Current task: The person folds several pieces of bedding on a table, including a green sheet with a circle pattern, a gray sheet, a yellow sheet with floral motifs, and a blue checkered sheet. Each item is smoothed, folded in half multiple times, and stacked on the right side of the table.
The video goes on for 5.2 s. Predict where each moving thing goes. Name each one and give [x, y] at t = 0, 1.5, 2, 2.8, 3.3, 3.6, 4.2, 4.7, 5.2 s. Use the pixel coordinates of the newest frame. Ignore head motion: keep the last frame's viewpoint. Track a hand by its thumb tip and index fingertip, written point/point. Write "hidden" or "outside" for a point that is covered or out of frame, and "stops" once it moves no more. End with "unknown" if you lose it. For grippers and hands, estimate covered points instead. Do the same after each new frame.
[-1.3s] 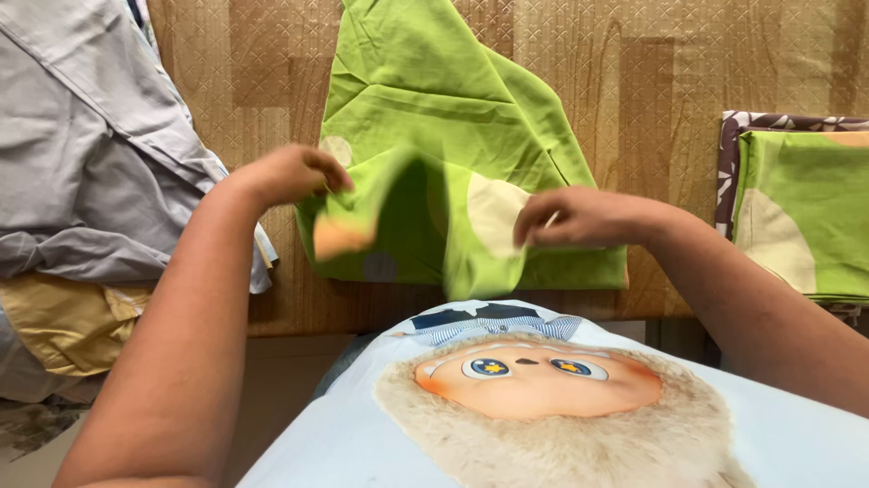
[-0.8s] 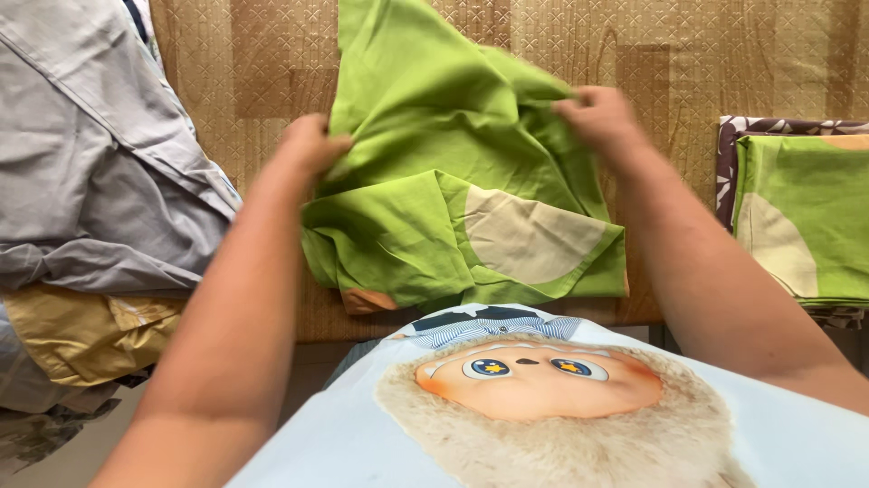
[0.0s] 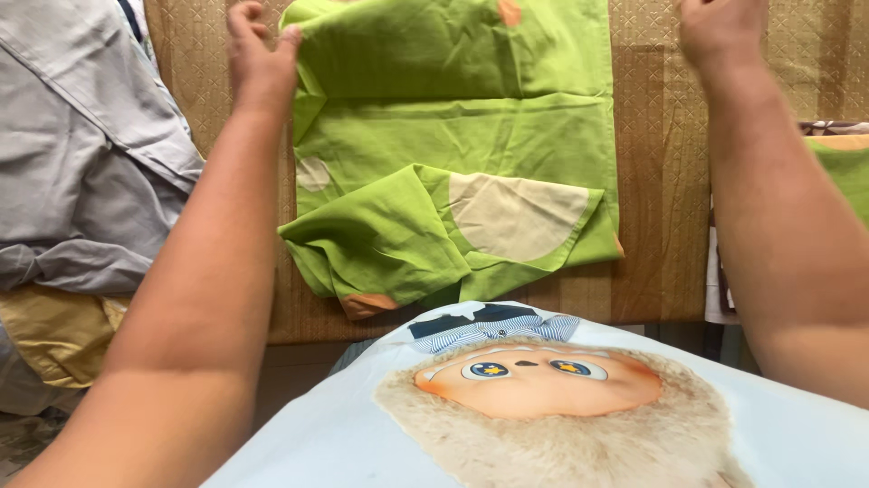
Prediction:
green sheet with circle pattern: [455, 149] [458, 148] [466, 154] [468, 166] [466, 124] [472, 125] [472, 133] [475, 135] [481, 145]
left hand: [292, 30]/[257, 7] [312, 96]/[330, 122] [370, 196]/[358, 169] [338, 90]/[333, 86] outside [316, 111]/[314, 116] [307, 187]/[303, 193] [320, 230]/[317, 227] [311, 208]/[275, 177]
right hand: [674, 10]/[670, 18] [612, 83]/[585, 111] [614, 156]/[601, 171] [610, 87]/[606, 92] outside/[620, 3] [635, 129]/[628, 135] [628, 215]/[621, 222] [627, 255]/[627, 256] [653, 214]/[682, 197]

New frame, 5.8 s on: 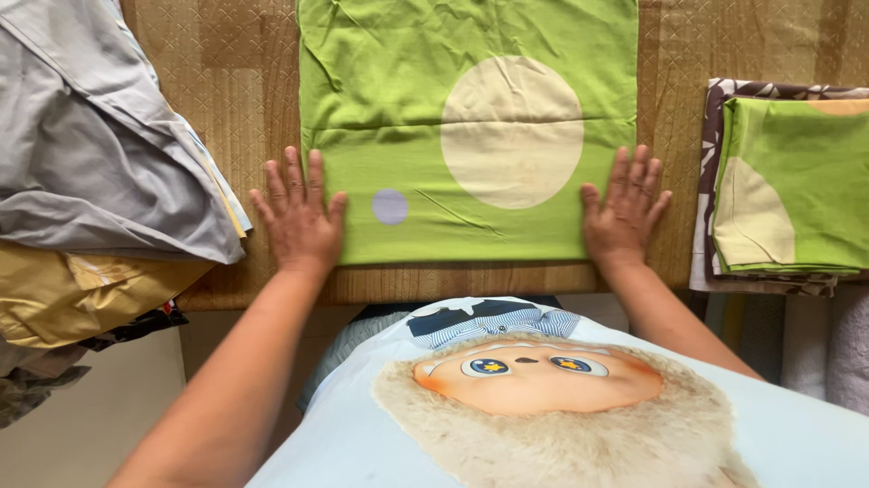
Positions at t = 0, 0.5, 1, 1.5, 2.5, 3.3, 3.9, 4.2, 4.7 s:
green sheet with circle pattern: [468, 125] [477, 123] [483, 137] [483, 137] [483, 137] [483, 137] [483, 137] [483, 137] [473, 111]
left hand: [347, 193]/[314, 150] [333, 214]/[308, 214] [430, 183]/[437, 140] [390, 99]/[380, 47] [435, 60]/[433, 8] [372, 56]/[344, 2] [400, 260]/[393, 202] [373, 274]/[392, 237] [343, 243]/[349, 225]
right hand: [586, 183]/[626, 147] [623, 211]/[646, 213] [511, 177]/[518, 137] [571, 105]/[597, 53] [520, 61]/[537, 5] [604, 51]/[640, 2] [579, 182]/[604, 138] [532, 294]/[533, 233] [652, 235]/[613, 209]

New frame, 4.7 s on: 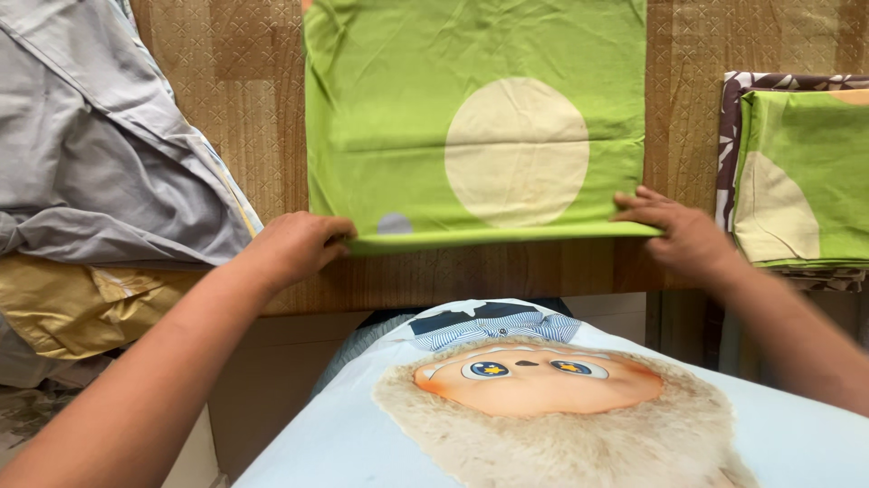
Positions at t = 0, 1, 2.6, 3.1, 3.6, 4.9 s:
green sheet with circle pattern: [475, 125] [470, 155] [467, 134] [467, 134] [467, 134] [442, 84]
left hand: [346, 257]/[351, 238] [317, 139]/[305, 150] [413, 113]/[422, 88] [369, 100]/[347, 59] [380, 102]/[369, 59] [267, 72]/[240, 47]
right hand: [658, 244]/[618, 218] [634, 154]/[628, 168] [510, 124]/[522, 80] [580, 102]/[610, 65] [484, 147]/[498, 95] [523, 61]/[527, 51]

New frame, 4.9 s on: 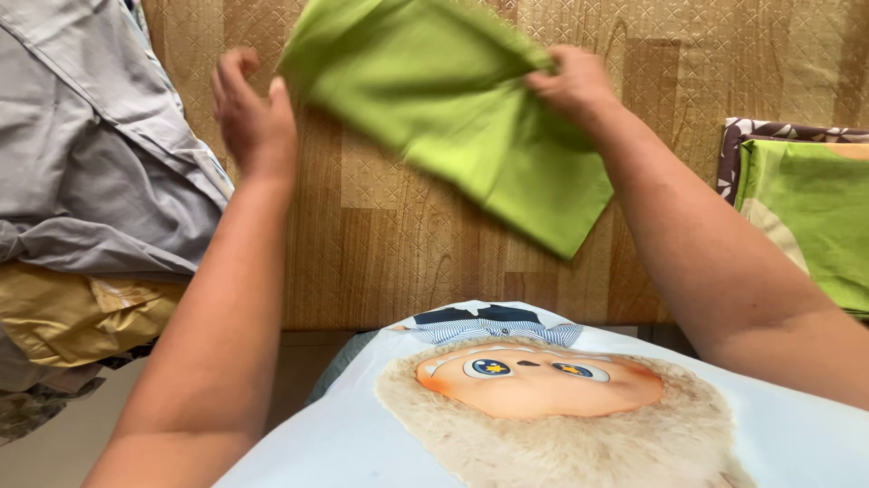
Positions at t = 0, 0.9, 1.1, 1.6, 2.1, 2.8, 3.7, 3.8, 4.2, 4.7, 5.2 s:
green sheet with circle pattern: [462, 108] [533, 110] [498, 126] [503, 104] [523, 137] [505, 173] [512, 144] [512, 144] [512, 144] [512, 144] [515, 163]
left hand: [286, 86]/[262, 61] [426, 213]/[417, 206] [422, 239]/[414, 221] [445, 108]/[447, 108] [446, 141]/[486, 171] [451, 163]/[458, 158] [459, 136]/[468, 96] [473, 174]/[490, 132] [486, 185]/[475, 130] [478, 163]/[464, 110] [444, 202]/[423, 148]
right hand: [537, 85]/[541, 75] [594, 105]/[604, 87] [545, 129]/[559, 102] [518, 241]/[506, 224] [544, 131]/[533, 125] [572, 145]/[570, 139] [552, 123]/[567, 83] [502, 183]/[517, 131] [531, 132]/[565, 90] [512, 107]/[536, 63] [569, 130]/[585, 131]

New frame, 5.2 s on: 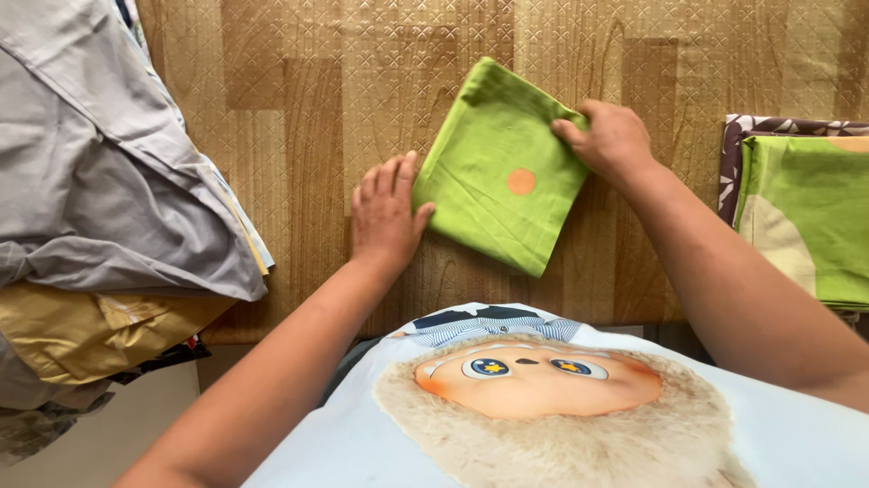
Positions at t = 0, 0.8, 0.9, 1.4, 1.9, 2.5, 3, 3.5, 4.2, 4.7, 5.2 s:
green sheet with circle pattern: [502, 165] [502, 191] [508, 189] [491, 180] [487, 179] [588, 159] [798, 151] [782, 179] [812, 201] stops
gray sheet: [95, 160] [95, 160] [95, 160] [95, 160] [95, 160] [95, 160] [95, 160] [95, 160] [95, 160] [74, 157] [217, 153]
left hand: [433, 207]/[410, 154] [416, 211]/[387, 185] [433, 222]/[396, 174] [470, 187]/[464, 134] [432, 197]/[396, 159] [438, 192]/[418, 146] [432, 194]/[404, 138] [432, 192]/[403, 137] [427, 200]/[401, 145] [250, 202]/[173, 173] [424, 204]/[409, 162]
right hand: [556, 131]/[572, 131] [584, 177]/[567, 174] [582, 176]/[565, 176] [495, 159]/[495, 116] [526, 157]/[564, 128] [635, 162]/[620, 142] [811, 209]/[808, 180] [787, 239]/[783, 220] [561, 155]/[602, 101] [509, 202]/[521, 156] [456, 157]/[450, 163]

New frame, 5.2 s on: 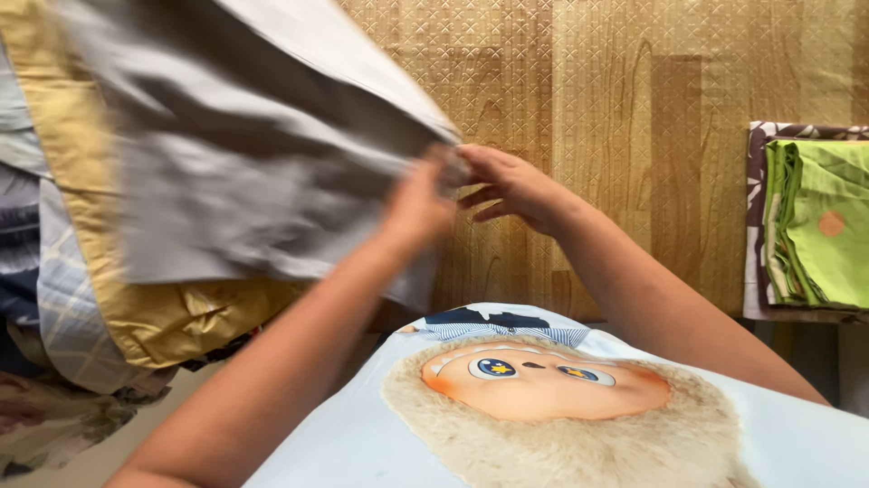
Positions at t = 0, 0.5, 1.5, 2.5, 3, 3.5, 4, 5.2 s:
gray sheet: [265, 149] [569, 129] [518, 137] [498, 130] [486, 150] [490, 121] [493, 92] [493, 178]
left hand: [446, 209]/[433, 168] [401, 150]/[426, 111] [358, 134]/[339, 95] [289, 70]/[291, 85] [327, 112]/[340, 127] [289, 21]/[294, 36] [331, 173]/[332, 189] [358, 184]/[344, 180]
right hand: [480, 164]/[472, 170] [688, 115]/[709, 96] [606, 72]/[621, 50] [671, 26]/[658, 38] [679, 91]/[653, 104] unknown

